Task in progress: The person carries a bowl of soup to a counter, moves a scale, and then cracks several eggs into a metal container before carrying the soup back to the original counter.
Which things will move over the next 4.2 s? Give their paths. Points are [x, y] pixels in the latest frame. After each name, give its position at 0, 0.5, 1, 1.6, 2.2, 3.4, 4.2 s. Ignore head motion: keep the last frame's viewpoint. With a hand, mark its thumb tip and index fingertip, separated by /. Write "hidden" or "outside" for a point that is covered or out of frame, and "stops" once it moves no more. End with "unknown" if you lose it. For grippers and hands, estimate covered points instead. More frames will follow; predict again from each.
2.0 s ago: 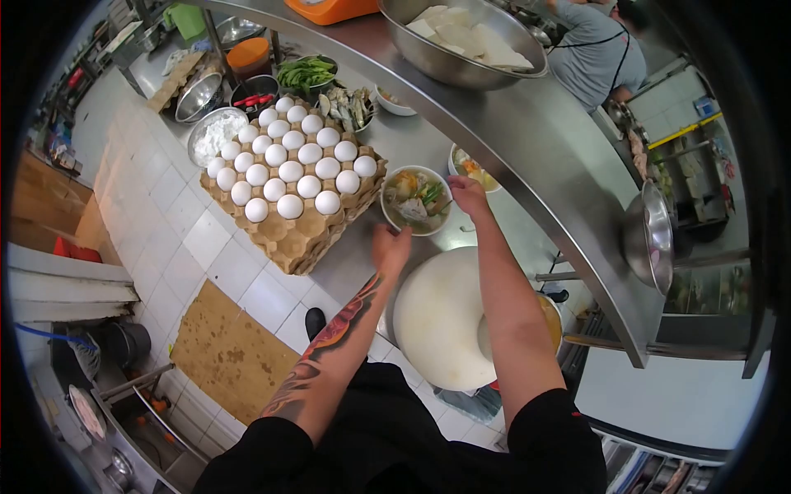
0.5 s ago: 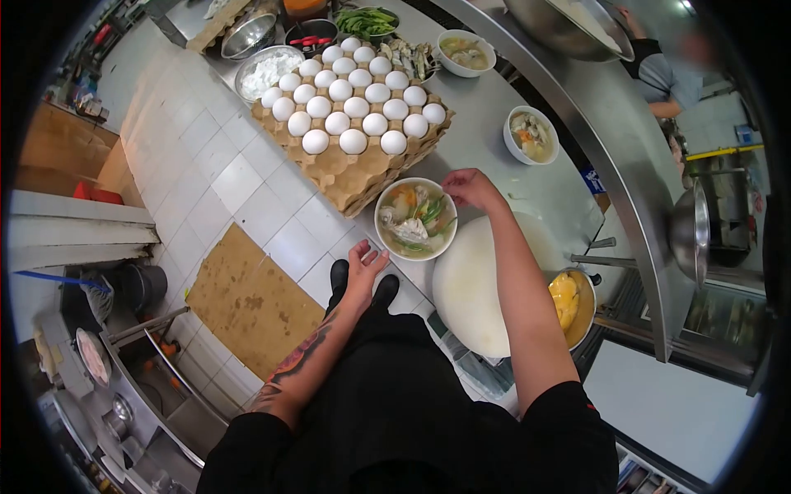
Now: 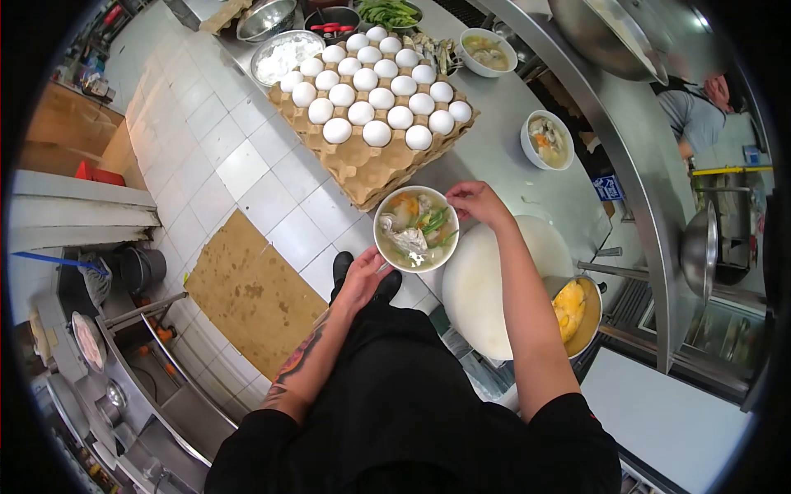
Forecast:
white bowl of soup with green vegetables: [415, 228] [409, 235] [406, 235] [406, 238] [396, 242] [208, 396] [130, 454]
left hand: [379, 252]/[387, 241] [375, 256]/[385, 242] [378, 259]/[386, 241] [379, 260]/[388, 239] [368, 271]/[378, 246] [211, 427]/[218, 387] [144, 475]/[139, 457]
right hand: [449, 196]/[448, 196] [446, 202]/[443, 204] [444, 202]/[442, 203] [441, 205]/[437, 208] [429, 203]/[425, 205] [190, 354]/[195, 338] [106, 435]/[110, 435]

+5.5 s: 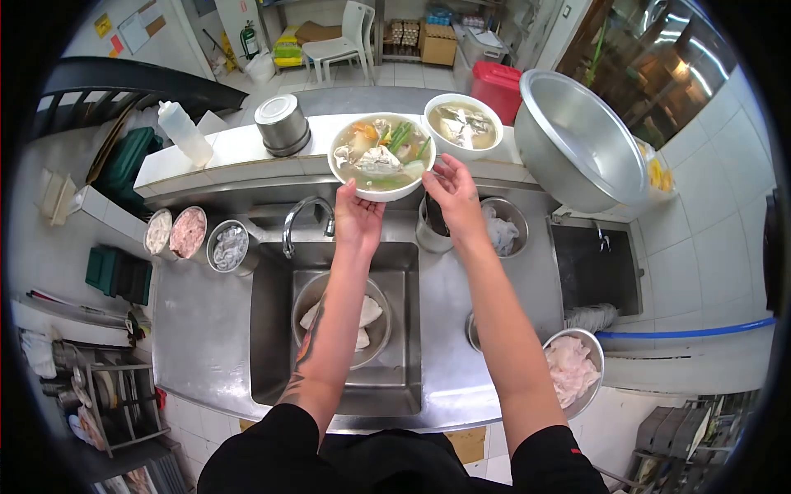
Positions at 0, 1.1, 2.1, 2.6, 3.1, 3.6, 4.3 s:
white bowl of soup with green vegetables: [382, 156] [385, 133] [381, 117] [384, 115] [384, 115] [384, 115] hidden
small steel canister: [282, 125] [282, 125] [282, 125] [284, 125] [232, 133] hidden hidden
left hand: [348, 177]/[366, 174] [369, 154]/[372, 150] [358, 122]/[346, 141] [287, 116]/[278, 103] [231, 129]/[224, 116] outside outside
right hand: [427, 170]/[443, 153] [499, 352]/[497, 326] [484, 406]/[479, 382] [469, 429]/[474, 407] [430, 473]/[440, 453] outside outside

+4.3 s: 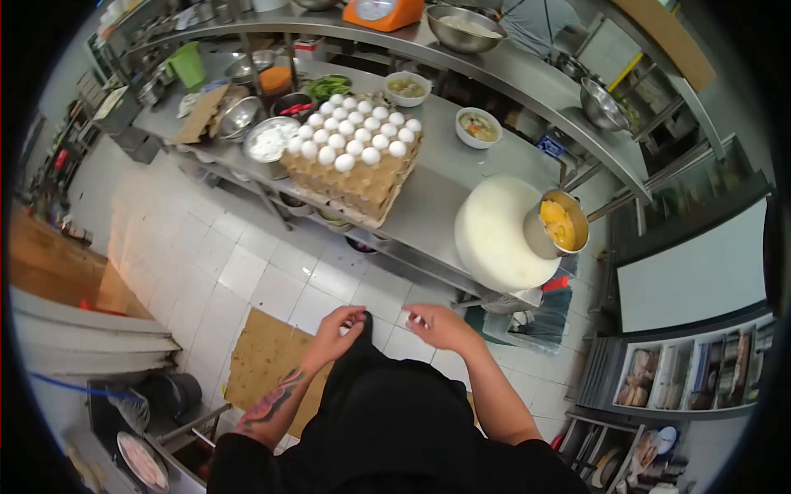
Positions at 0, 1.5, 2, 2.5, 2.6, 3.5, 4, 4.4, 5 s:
white bowl of soup with fish and carrot: [477, 127] [460, 146] [443, 170] [438, 178] [437, 181] [438, 191] [438, 194] [438, 195] [436, 202]
left hand: [360, 322]/[363, 305] [404, 286]/[402, 276] [423, 254]/[416, 243] [421, 209]/[404, 200] [416, 212]/[400, 201] [413, 224]/[403, 238] [410, 226]/[402, 237] [409, 226]/[402, 237] [404, 233]/[400, 240]
right hand: [410, 324]/[407, 308] [479, 159]/[478, 152] [467, 176]/[461, 162] [462, 185]/[456, 180] [463, 187]/[457, 185] [450, 179]/[445, 179] [450, 180]/[445, 180] [450, 180]/[445, 179] [448, 193]/[445, 188]

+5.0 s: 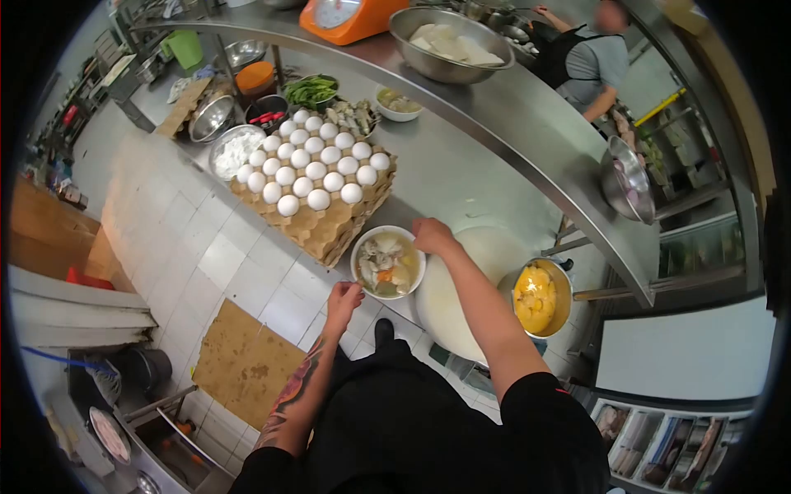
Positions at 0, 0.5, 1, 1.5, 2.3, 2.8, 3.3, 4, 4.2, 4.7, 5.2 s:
white bowl of soup with fish and carrot: [388, 263] [387, 266] [384, 269] [377, 276] [371, 289] [309, 377] outside outside hidden hidden hidden
left hand: [357, 280]/[355, 283] [355, 280]/[354, 282] [352, 286]/[361, 285] [350, 303]/[360, 289] [351, 314]/[360, 295] [294, 414]/[302, 377] outside outside unknown
right hand: [416, 239]/[415, 232] [416, 244]/[416, 236] [416, 244]/[410, 239] [405, 250]/[397, 246] [397, 260]/[388, 256] [326, 345]/[315, 335] [192, 474]/[192, 468] unknown

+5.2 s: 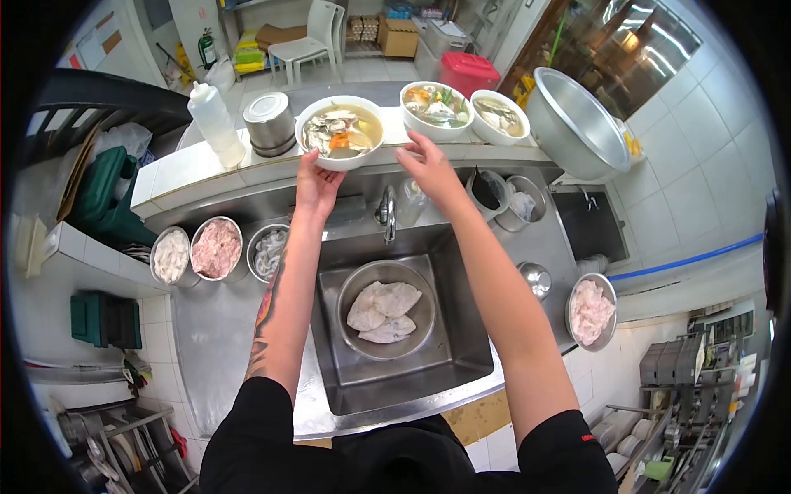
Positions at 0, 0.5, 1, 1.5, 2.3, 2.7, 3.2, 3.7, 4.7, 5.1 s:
white bowl of soup with fish and carrot: [340, 132] [345, 126] [356, 118] [356, 114] hidden hidden hidden hidden hidden hidden
left hand: [314, 146]/[330, 148] [328, 141]/[337, 140] [352, 131]/[353, 148] [351, 127]/[346, 144] [514, 432]/[515, 421] outside/[537, 489] outside outside outside outside
right hand: [395, 149]/[411, 132] [519, 310]/[521, 285] [482, 413]/[486, 392] [507, 448]/[514, 431] outside outside outside outside outside outside

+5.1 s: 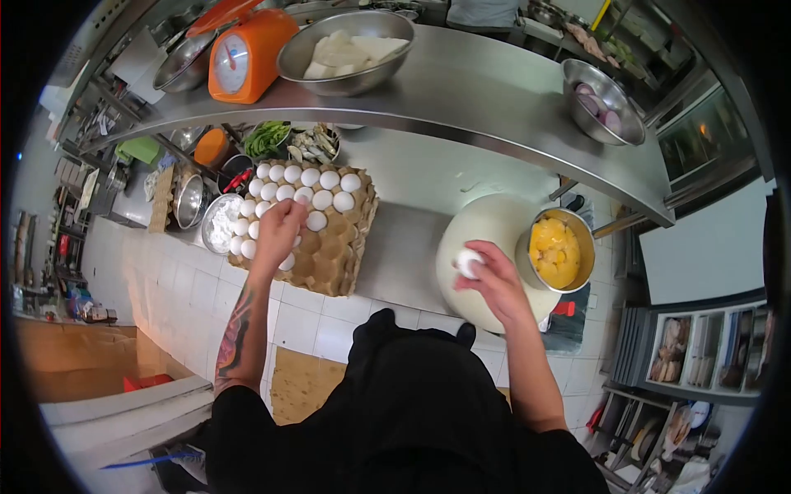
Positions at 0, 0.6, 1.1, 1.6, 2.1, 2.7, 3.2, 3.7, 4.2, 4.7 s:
white egg: [468, 262] [613, 273] [612, 239] [585, 233] [608, 246] [614, 247] [607, 239] [583, 229] hidden hidden
white egg: [316, 221] [316, 221] [316, 221] [326, 184] [523, 231] [550, 242] [512, 243] [514, 241] [575, 271] [614, 234]
white egg: hidden hidden hidden hidden [503, 260] [503, 261] [503, 263] [502, 264] [513, 271] [524, 277]
left hand: [290, 195]/[304, 209] [326, 205]/[334, 182] [343, 209]/[349, 187] [342, 198]/[339, 176] [538, 237]/[538, 234] [592, 253]/[585, 255] [544, 241]/[544, 244] [528, 240]/[537, 234] [597, 269]/[593, 255] [565, 257]/[563, 251]
right hand: [474, 260]/[467, 239] [625, 274]/[621, 258] [624, 237]/[618, 229] [589, 236]/[595, 226] [607, 253]/[616, 239] [623, 250]/[624, 236] [615, 239]/[613, 229] [589, 238]/[595, 224] [608, 294]/[623, 266] [630, 231]/[622, 224]

